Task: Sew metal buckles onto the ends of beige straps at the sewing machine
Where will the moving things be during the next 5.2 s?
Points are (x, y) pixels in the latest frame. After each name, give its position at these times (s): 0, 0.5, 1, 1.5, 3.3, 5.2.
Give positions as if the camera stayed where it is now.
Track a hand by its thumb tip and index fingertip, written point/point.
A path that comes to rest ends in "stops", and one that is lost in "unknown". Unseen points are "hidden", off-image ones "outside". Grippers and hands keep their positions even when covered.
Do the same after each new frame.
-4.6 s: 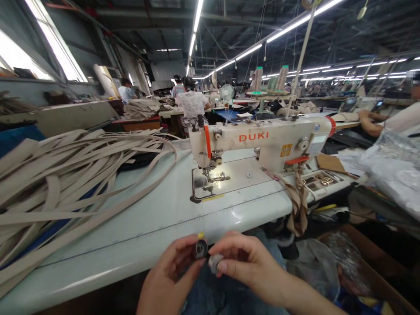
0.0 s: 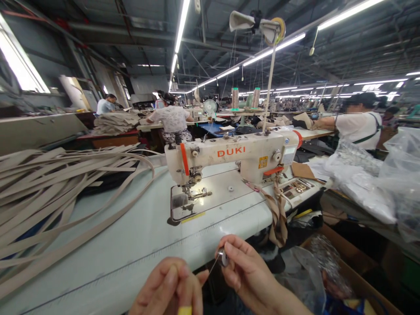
round metal bobbin case: (222, 257) (225, 255) (224, 257) (226, 229) (229, 205) (229, 205)
empty metal bobbin: (230, 188) (230, 188) (230, 188) (230, 188) (229, 134) hidden
right hand: (227, 243)/(222, 248) (233, 246)/(226, 247) (228, 243)/(225, 248) (227, 219)/(228, 222) (228, 135)/(229, 135) unknown

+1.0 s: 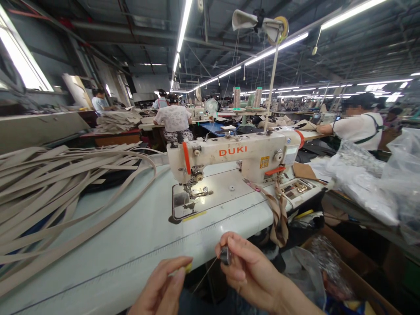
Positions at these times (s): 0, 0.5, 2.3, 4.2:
round metal bobbin case: (225, 255) (227, 228) (230, 204) (230, 204)
empty metal bobbin: (232, 188) (232, 188) (231, 133) hidden
right hand: (229, 241)/(226, 246) (228, 218)/(229, 221) (229, 135)/(231, 134) unknown

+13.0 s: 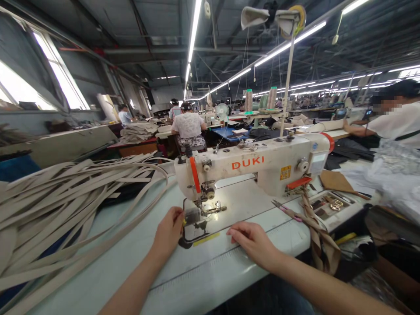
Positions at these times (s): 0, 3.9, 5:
pink thread snips: (287, 211) (287, 211) (312, 237)
left hand: (183, 213)/(183, 216) (207, 243)/(215, 242) (182, 226)/(187, 221)
right hand: (230, 232)/(231, 242) (329, 151)/(330, 152) (332, 253)/(323, 250)

